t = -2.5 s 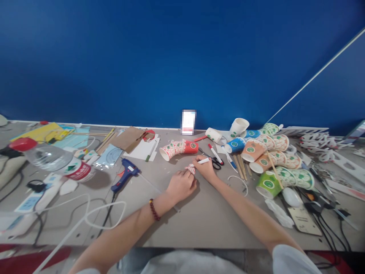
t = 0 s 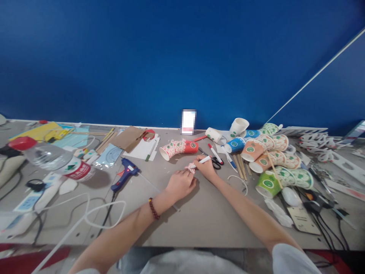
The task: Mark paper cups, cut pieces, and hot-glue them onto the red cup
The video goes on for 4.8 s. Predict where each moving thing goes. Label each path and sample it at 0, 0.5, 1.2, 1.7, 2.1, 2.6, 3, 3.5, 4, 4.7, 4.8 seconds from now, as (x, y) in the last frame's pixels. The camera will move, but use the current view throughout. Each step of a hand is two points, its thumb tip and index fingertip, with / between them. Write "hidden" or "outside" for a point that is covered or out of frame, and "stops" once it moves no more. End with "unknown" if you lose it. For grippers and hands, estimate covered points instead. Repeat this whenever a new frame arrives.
left hand: (194, 179)/(191, 180) (194, 179)/(191, 179) (190, 179)/(188, 181) (190, 180)/(188, 181) (191, 180)/(189, 181) (191, 181)/(190, 181) (192, 180)/(190, 180) (192, 180)/(191, 180) (191, 177)/(194, 173) (192, 177)/(189, 178) (192, 177)/(189, 177)
right hand: (195, 161)/(200, 165) (195, 162)/(200, 166) (195, 162)/(199, 166) (194, 163)/(200, 167) (194, 163)/(199, 168) (196, 155)/(197, 160) stops

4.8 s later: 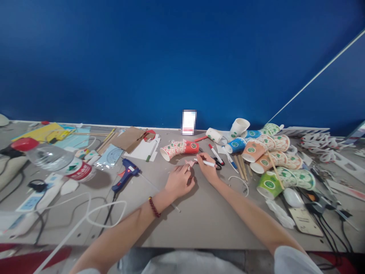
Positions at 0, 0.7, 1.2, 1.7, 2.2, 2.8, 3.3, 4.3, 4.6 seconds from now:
left hand: (192, 178)/(190, 178) (192, 177)/(192, 174) (196, 186)/(194, 185) (191, 178)/(191, 170) (194, 181)/(194, 176) stops

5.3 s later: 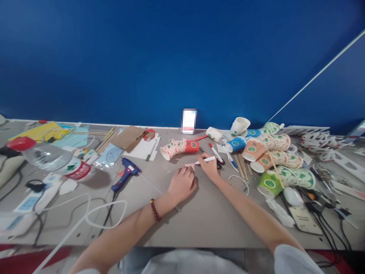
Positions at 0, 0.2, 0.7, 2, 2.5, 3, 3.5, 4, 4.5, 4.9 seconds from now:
white marker pen: (206, 160) (206, 160) (205, 160) (206, 160) (208, 160) (209, 160) (208, 162) (208, 162) (207, 165) (207, 167)
left hand: (194, 179)/(194, 175) (194, 179)/(194, 175) (194, 179)/(195, 175) (194, 180)/(195, 176) (194, 179)/(194, 175) (195, 177)/(194, 176) (192, 170)/(190, 173) (194, 170)/(192, 174) (195, 173)/(192, 177) (197, 175)/(193, 177)
right hand: (199, 156)/(203, 163) (198, 156)/(203, 163) (198, 157)/(202, 163) (200, 156)/(203, 162) (201, 153)/(205, 162) (200, 152)/(204, 161) (203, 155)/(202, 164) (201, 156)/(201, 165) (197, 160)/(199, 168) (196, 162)/(204, 177)

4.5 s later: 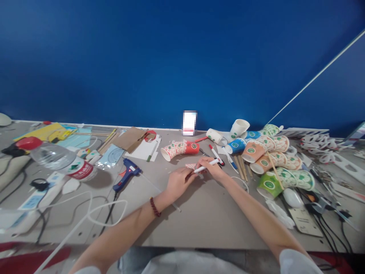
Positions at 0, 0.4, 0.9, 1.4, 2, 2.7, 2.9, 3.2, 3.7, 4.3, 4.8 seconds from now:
white marker pen: (206, 166) (206, 168) (207, 168) (217, 146) (213, 151) (213, 153) stops
blue hot glue gun: (129, 170) (129, 170) (129, 170) (129, 170) (130, 170) (128, 170) (125, 168) (146, 164) (195, 167) (214, 165) (216, 167)
left hand: (195, 174)/(193, 178) (197, 176)/(193, 178) (197, 178)/(194, 180) (165, 168)/(162, 165) (122, 186)/(117, 184) (122, 185)/(116, 184) (122, 186)/(116, 186) (143, 183)/(138, 183) (189, 186)/(188, 184) (190, 180)/(191, 177) (195, 177)/(196, 169)
right hand: (198, 161)/(199, 169) (196, 163)/(204, 177) (198, 166)/(200, 174) (214, 147)/(214, 145) (213, 154)/(211, 149) (211, 152)/(212, 148) (208, 153)/(207, 152) (193, 175)/(192, 175) (191, 178)/(183, 178) (207, 170)/(200, 169) (211, 174)/(206, 171)

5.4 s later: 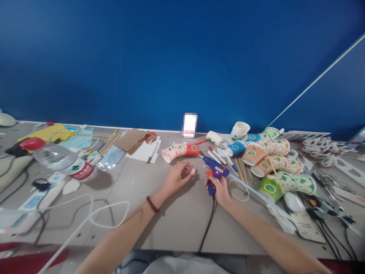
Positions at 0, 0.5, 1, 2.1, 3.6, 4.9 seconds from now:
small red-patterned paper cutout: (193, 172) (192, 171) (192, 172) (183, 166) stops
blue hot glue gun: (215, 169) (214, 169) (214, 169) (210, 175) stops
left hand: (192, 174)/(192, 165) (190, 170)/(187, 164) (194, 176)/(192, 170) (186, 165)/(183, 166) stops
right hand: (210, 175)/(207, 175) (209, 176)/(205, 175) (208, 176)/(205, 176) (203, 183)/(202, 183) (202, 184)/(203, 188) (203, 185)/(203, 187)

